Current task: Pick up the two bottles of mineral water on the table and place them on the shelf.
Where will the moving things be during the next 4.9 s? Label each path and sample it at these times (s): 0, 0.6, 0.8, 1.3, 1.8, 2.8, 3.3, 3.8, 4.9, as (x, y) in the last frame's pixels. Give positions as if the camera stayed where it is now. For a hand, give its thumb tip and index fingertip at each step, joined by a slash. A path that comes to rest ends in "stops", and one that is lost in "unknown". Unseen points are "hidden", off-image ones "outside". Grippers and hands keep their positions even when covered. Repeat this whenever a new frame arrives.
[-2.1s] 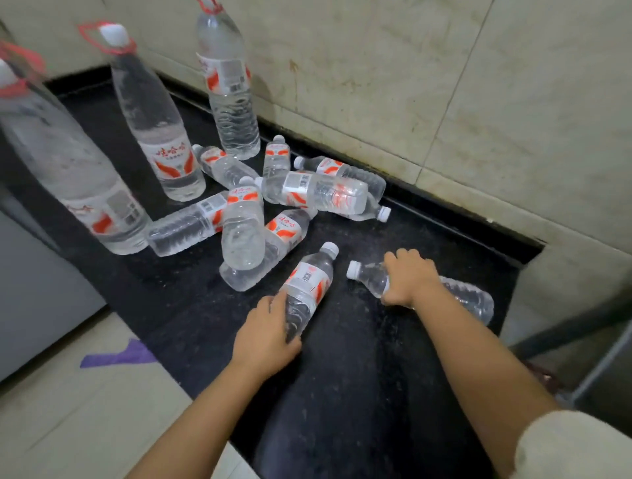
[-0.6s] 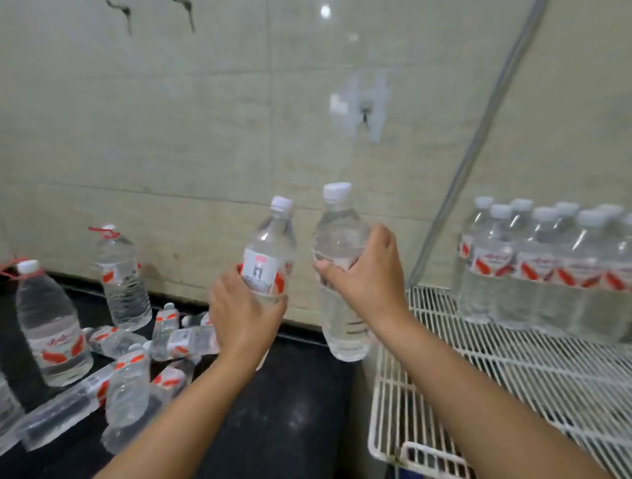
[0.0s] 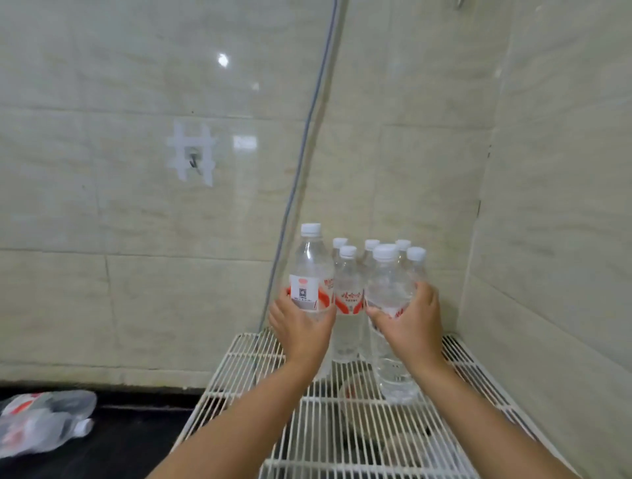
small water bottle with red and white label: (311, 296) (322, 326) (323, 326) (314, 330) (302, 324) (310, 321) (310, 322) (315, 309) (315, 309)
small water bottle with red and white label: (392, 321) (409, 330) (407, 331) (403, 332) (369, 323) (347, 323) (348, 321) (352, 302) (352, 302)
left hand: (337, 302)/(289, 287) (338, 341)/(290, 314) (328, 334)/(305, 314) (334, 332)/(293, 311) (326, 330)/(290, 309) (323, 359)/(297, 308) (323, 358)/(299, 312) (105, 435)/(90, 422) outside
right hand: (364, 305)/(406, 277) (382, 318)/(419, 290) (380, 319)/(419, 288) (380, 324)/(422, 290) (351, 329)/(389, 306) (337, 352)/(368, 310) (338, 363)/(366, 322) (164, 381)/(171, 357) outside

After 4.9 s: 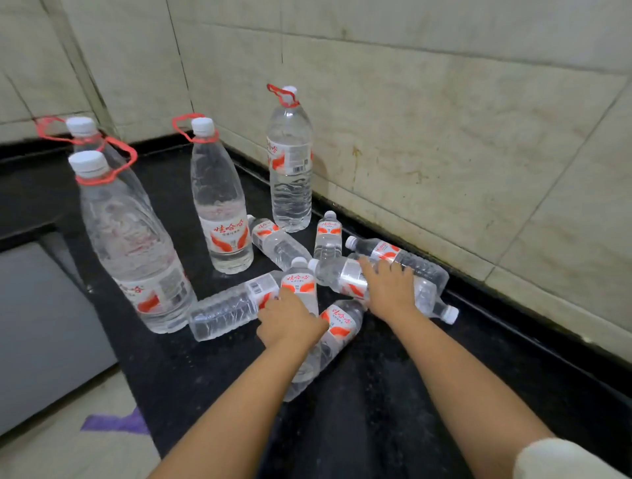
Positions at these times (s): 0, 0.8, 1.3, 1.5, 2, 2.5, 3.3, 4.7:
small water bottle with red and white label: (298, 299) (499, 206) hidden hidden hidden hidden hidden hidden
small water bottle with red and white label: (370, 281) (594, 192) hidden hidden hidden hidden hidden hidden
left hand: (325, 317)/(283, 292) (475, 259)/(405, 200) unknown
right hand: (362, 291)/(362, 252) (555, 215)/(623, 158) unknown

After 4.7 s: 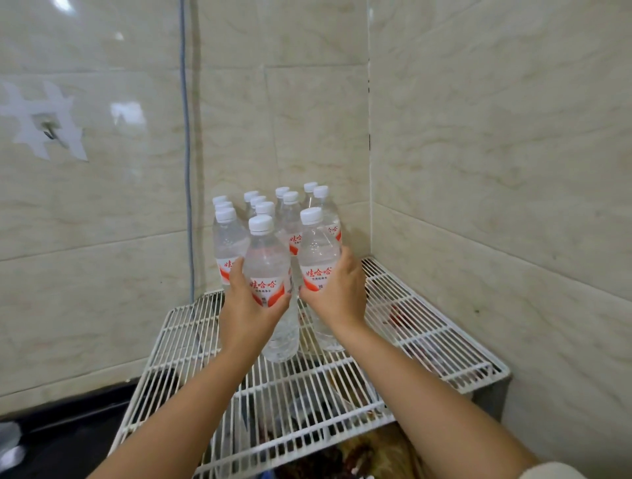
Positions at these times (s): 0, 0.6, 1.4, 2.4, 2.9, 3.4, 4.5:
small water bottle with red and white label: (269, 287) (320, 251) (307, 253) (307, 237) stops
small water bottle with red and white label: (321, 278) (361, 246) (340, 248) stops
left hand: (293, 288)/(246, 254) (333, 250)/(298, 234) (331, 297)/(306, 238) (157, 345)/(129, 328) outside outside outside
right hand: (297, 283)/(339, 242) (340, 257)/(363, 220) (342, 274)/(350, 243) (232, 302)/(225, 267) outside outside outside

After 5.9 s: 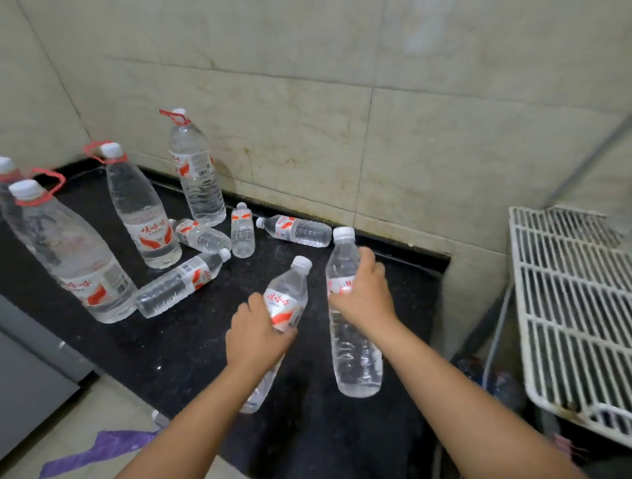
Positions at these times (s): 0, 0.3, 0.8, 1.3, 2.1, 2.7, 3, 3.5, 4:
small water bottle with red and white label: (276, 326) (403, 197) outside outside outside outside outside outside outside
small water bottle with red and white label: (353, 311) (530, 180) outside outside outside outside outside outside outside
left hand: (294, 324)/(264, 305) (440, 196)/(388, 172) outside outside outside outside outside outside outside
right hand: (329, 292)/(354, 248) (522, 154)/(596, 78) outside outside outside outside outside outside outside

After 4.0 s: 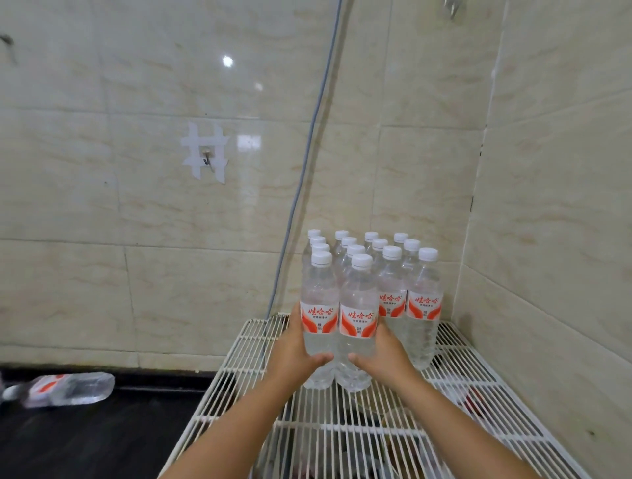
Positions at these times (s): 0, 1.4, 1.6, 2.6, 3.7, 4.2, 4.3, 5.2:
small water bottle with red and white label: (358, 321) hidden hidden hidden hidden hidden hidden (385, 321)
small water bottle with red and white label: outside outside outside outside outside (254, 306) (318, 323) (385, 351)
small water bottle with red and white label: outside outside outside outside (72, 382) (339, 307) (391, 324) (453, 372)
left hand: (337, 353)/(310, 300) outside outside outside outside (279, 324)/(220, 289) (336, 335)/(277, 299) (401, 368)/(376, 322)
right hand: (340, 353)/(359, 311) outside outside outside (23, 396)/(86, 358) (310, 326)/(364, 293) (363, 340)/(418, 306) (428, 384)/(469, 345)

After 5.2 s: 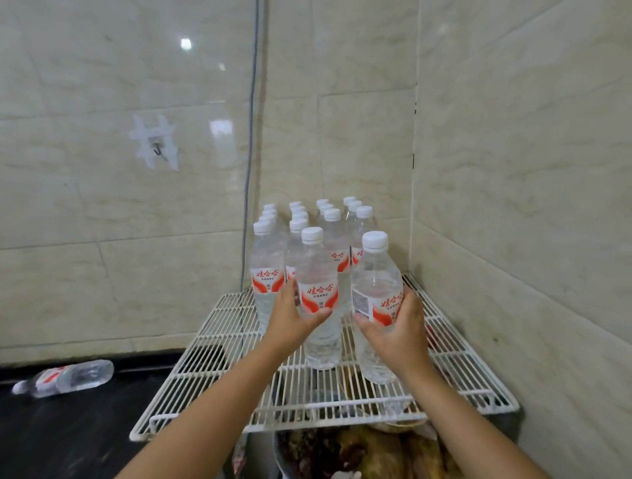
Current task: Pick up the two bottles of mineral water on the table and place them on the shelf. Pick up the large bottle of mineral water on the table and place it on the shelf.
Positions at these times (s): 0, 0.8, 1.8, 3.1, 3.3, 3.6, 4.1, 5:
small water bottle with red and white label: (318, 296) (350, 265) (338, 275) hidden hidden hidden hidden hidden
small water bottle with red and white label: (378, 306) (394, 276) (374, 276) hidden hidden hidden hidden hidden
left hand: (333, 308)/(312, 274) (366, 248)/(353, 216) (336, 272)/(339, 225) outside outside outside outside outside
right hand: (351, 317)/(388, 282) (374, 273)/(409, 245) (364, 308)/(380, 288) outside outside outside outside outside

